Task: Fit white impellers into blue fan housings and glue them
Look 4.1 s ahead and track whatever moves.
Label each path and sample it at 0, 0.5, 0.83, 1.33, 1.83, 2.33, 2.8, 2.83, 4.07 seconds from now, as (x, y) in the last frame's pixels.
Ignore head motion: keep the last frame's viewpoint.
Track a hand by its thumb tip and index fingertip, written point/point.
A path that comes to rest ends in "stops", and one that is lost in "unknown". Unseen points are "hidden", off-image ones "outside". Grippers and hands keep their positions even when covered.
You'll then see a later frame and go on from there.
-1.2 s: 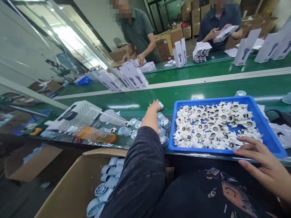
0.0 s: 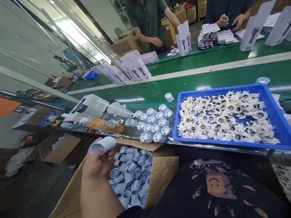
light blue fan housing: (103, 146) (222, 134) (249, 155) (245, 154) (202, 124) (202, 122) (204, 124) (207, 127) (156, 97)
white plastic impeller: hidden hidden hidden hidden hidden (240, 124) (235, 127) (234, 130) (157, 96)
left hand: (110, 146)/(109, 142) (230, 146)/(241, 122) outside/(271, 155) (276, 181)/(264, 145) (213, 131)/(206, 119) (212, 128)/(204, 116) (215, 133)/(205, 118) (217, 135)/(208, 120) (163, 89)/(160, 87)

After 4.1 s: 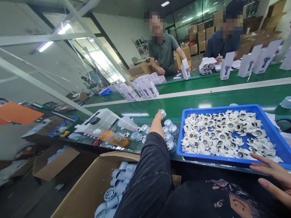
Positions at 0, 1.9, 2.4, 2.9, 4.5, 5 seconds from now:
light blue fan housing: (162, 113) (175, 114) stops
light blue fan housing: hidden hidden (137, 146) (240, 149) (199, 143) (198, 138)
white plastic impeller: (163, 112) (170, 112) stops

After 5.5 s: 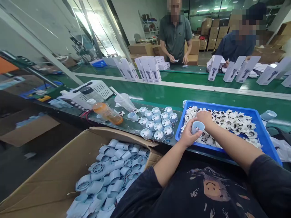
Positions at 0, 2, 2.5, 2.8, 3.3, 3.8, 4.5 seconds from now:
light blue fan housing: (198, 128) (176, 112) stops
light blue fan housing: hidden hidden hidden hidden (218, 138) (217, 136) (210, 137)

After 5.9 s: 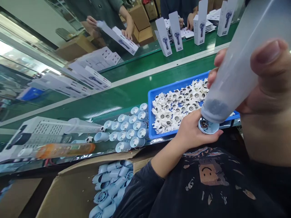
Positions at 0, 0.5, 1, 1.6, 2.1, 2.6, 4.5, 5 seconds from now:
light blue fan housing: (208, 125) (192, 121) (163, 114) (173, 114) (188, 125) (158, 106) (133, 99) (133, 99)
translucent glue dispenser syringe: (246, 58) (253, 71) (248, 89) (248, 89) (248, 89) hidden hidden hidden
white plastic impeller: hidden hidden hidden (201, 106) (181, 105) (159, 104) (130, 98) (130, 98)
left hand: (223, 130)/(212, 121) (199, 128)/(193, 110) (170, 114)/(164, 107) (176, 119)/(170, 106) (190, 127)/(188, 114) (164, 109)/(156, 98) unknown

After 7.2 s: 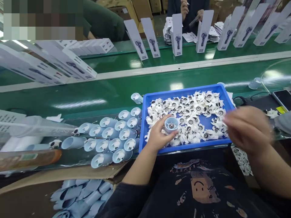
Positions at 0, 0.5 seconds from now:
right hand: (210, 111)/(208, 104) (199, 98)/(198, 95)

